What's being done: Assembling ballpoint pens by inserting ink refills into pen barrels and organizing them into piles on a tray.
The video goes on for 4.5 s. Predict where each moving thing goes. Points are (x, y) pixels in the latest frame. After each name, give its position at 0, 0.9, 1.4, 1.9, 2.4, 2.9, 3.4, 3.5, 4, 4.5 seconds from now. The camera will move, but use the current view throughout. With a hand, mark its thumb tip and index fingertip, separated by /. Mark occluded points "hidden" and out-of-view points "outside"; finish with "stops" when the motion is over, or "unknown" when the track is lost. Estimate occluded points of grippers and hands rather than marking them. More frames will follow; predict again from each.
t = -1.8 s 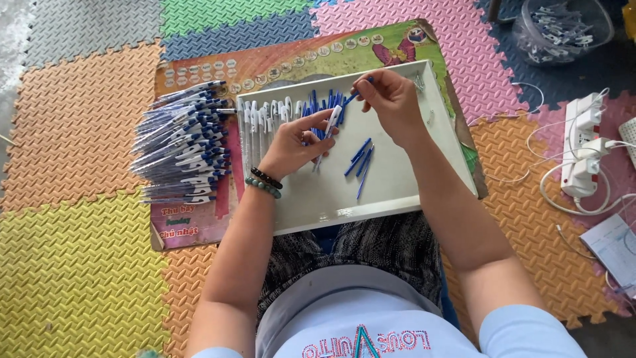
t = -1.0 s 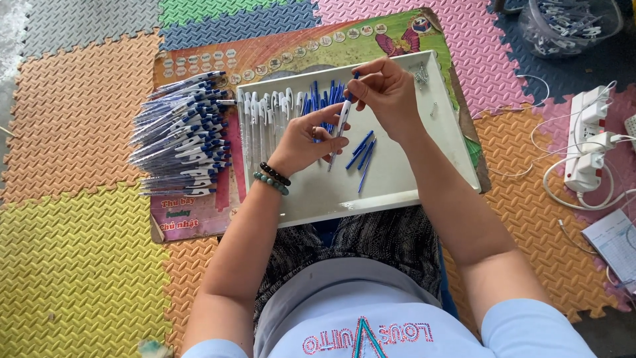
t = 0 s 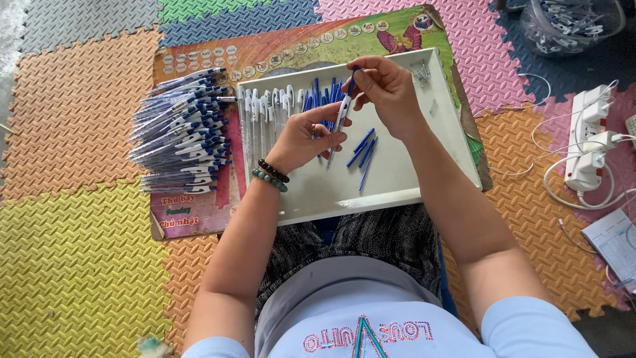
right hand: (357, 76)/(351, 67) (355, 77)/(349, 75) (351, 87)/(349, 86) (350, 90)/(351, 93) (349, 87)/(349, 95) (350, 88)/(348, 92) (353, 85)/(348, 89) (352, 86)/(347, 90) (354, 83)/(347, 84) (350, 90)/(349, 96)

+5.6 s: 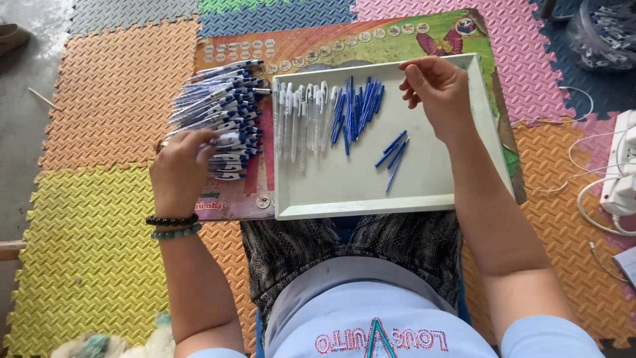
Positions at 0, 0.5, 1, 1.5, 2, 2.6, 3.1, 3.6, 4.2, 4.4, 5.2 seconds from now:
clear pen barrel with white clip: hidden hidden hidden hidden (362, 129) (358, 127) (351, 120) (352, 124) (357, 131) (357, 132) (349, 125)
thin blue ink refill: (396, 167) (396, 167) (396, 167) (396, 167) (396, 167) (396, 167) (396, 167) (402, 125) (411, 61) (401, 69) hidden
small metal spring: (469, 115) (469, 115) (469, 115) (465, 115) (395, 80) (386, 91) hidden hidden hidden hidden hidden
left hand: (212, 145)/(215, 138) (209, 153)/(217, 145) (296, 123)/(295, 117) (312, 122)/(307, 117) (364, 136)/(365, 97) (359, 135)/(361, 97) (350, 124)/(352, 83) (355, 127)/(356, 89) (358, 139)/(366, 103) (358, 139)/(366, 103) (351, 127)/(348, 79)
right hand: (408, 70)/(402, 68) (459, 58)/(459, 52) (469, 107)/(470, 109) (456, 118)/(454, 119) (375, 84)/(379, 69) (373, 92)/(372, 89) (390, 165)/(384, 162) (395, 104)/(394, 99) (423, 41)/(431, 24) (404, 52)/(412, 33) (390, 140)/(387, 136)

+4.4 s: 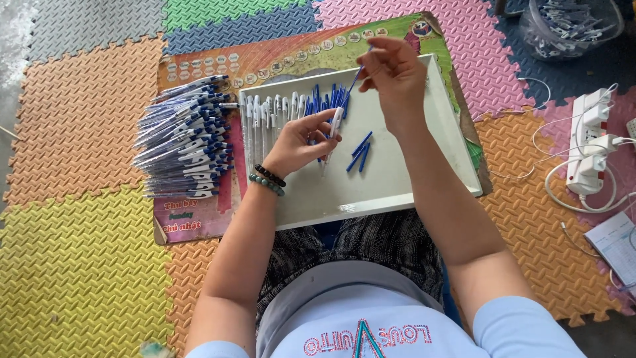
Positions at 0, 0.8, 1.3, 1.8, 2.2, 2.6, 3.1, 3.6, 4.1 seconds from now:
short blue pen plunger: (362, 144) (361, 147) (359, 115) (345, 81) (343, 90) (345, 88) (340, 96) (338, 95) hidden
left hand: (333, 145)/(337, 109) (324, 135)/(317, 88) (326, 138)/(321, 94) (329, 141)/(329, 104) (331, 143)/(330, 110) (332, 136)/(332, 114) (329, 134)/(330, 113) stops
right hand: (365, 59)/(369, 41) (364, 144)/(362, 140) (359, 125)/(358, 113) (344, 82)/(347, 60) (341, 89)/(346, 71) (345, 91)/(348, 74) (347, 89)/(345, 83) (346, 92)/(337, 92) (343, 97)/(337, 100)

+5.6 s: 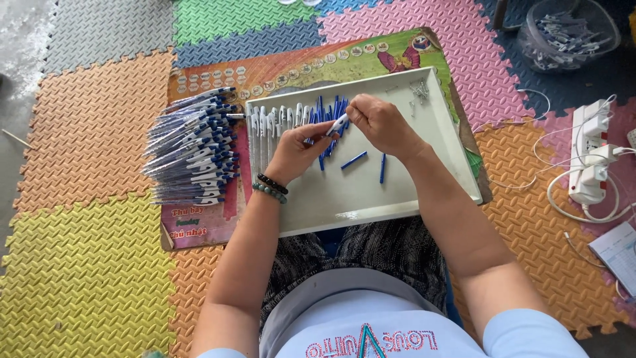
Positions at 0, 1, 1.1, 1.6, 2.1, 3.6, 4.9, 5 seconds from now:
clear pen barrel with white clip: (326, 136) (334, 133) (335, 130) (336, 130) (336, 131) (336, 135) (175, 168) (177, 169)
left hand: (327, 142)/(333, 121) (330, 137)/(334, 115) (332, 145)/(335, 119) (331, 144)/(335, 121) (330, 142)/(334, 121) (332, 149)/(337, 126) (174, 173)/(180, 163) (173, 176)/(181, 164)
right hand: (347, 107)/(348, 117) (356, 91)/(348, 95) (358, 89)/(349, 93) (356, 92)/(353, 93) (354, 95)/(352, 97) (353, 96)/(361, 106) (368, 85)/(362, 91) (367, 85)/(361, 92)

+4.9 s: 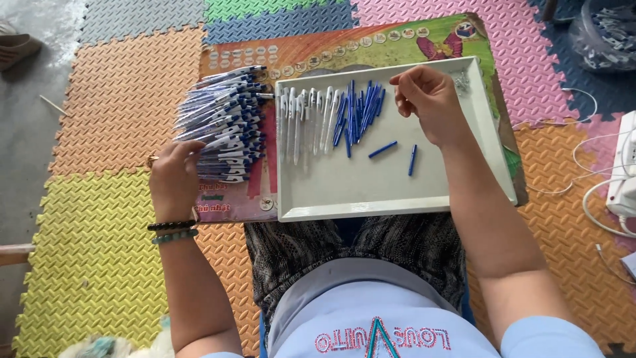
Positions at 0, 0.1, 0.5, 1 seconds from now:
right hand: (401, 76)/(394, 82) (400, 76)/(393, 83) (409, 74)/(410, 72) (463, 92)/(461, 86)

